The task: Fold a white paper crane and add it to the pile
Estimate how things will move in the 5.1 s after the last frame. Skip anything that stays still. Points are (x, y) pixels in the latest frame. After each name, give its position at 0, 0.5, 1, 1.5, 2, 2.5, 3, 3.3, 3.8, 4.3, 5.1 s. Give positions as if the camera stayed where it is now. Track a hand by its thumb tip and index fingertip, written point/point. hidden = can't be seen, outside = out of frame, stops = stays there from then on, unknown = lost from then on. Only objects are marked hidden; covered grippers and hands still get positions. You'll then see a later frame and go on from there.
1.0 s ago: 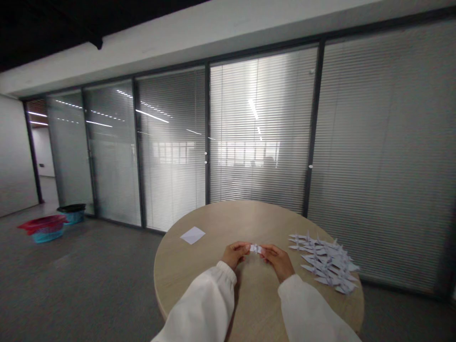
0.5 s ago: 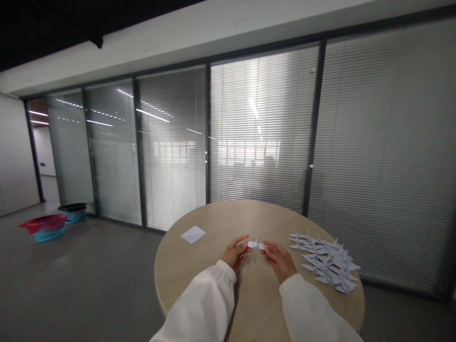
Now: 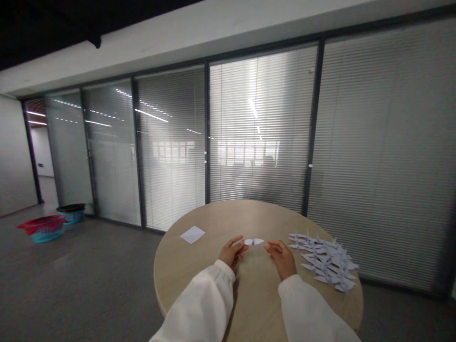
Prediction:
white paper crane: (254, 242) (256, 247) (257, 248) (259, 250) (259, 252) (260, 252) (259, 252) (258, 251) (258, 251) (259, 251) (262, 250)
left hand: (244, 242)/(242, 237) (249, 247)/(248, 243) (252, 250)/(250, 246) (253, 252)/(251, 248) (254, 253)/(252, 249) (255, 254)/(253, 248) (255, 253)/(252, 248) (253, 253)/(252, 248) (253, 253)/(253, 249) (251, 250)/(248, 249) (247, 248)/(233, 252)
right hand: (267, 246)/(267, 244) (262, 250)/(261, 255) (262, 249)/(262, 255) (264, 251)/(264, 257) (264, 252)/(265, 259) (264, 252)/(266, 259) (264, 253)/(265, 258) (263, 252)/(264, 257) (263, 252)/(264, 257) (265, 251)/(265, 257) (267, 251)/(268, 257)

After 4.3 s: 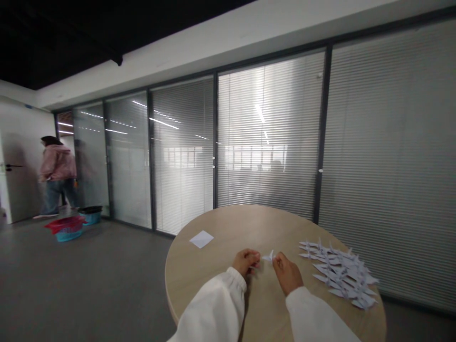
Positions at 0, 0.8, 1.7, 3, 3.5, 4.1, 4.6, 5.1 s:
white paper crane: (269, 258) (272, 258) (293, 257) (303, 260) stops
left hand: (261, 256)/(258, 255) (257, 254)/(243, 258) (257, 255)/(243, 258) (258, 256)/(245, 258) (257, 255)/(245, 258) (258, 267)/(256, 251) (260, 268)/(256, 258) unknown
right hand: (275, 258)/(275, 265) (277, 258)/(278, 265) (297, 259)/(298, 262) (312, 262)/(309, 268) (303, 254)/(303, 258) (267, 266)/(265, 254) (263, 272)/(263, 260) unknown

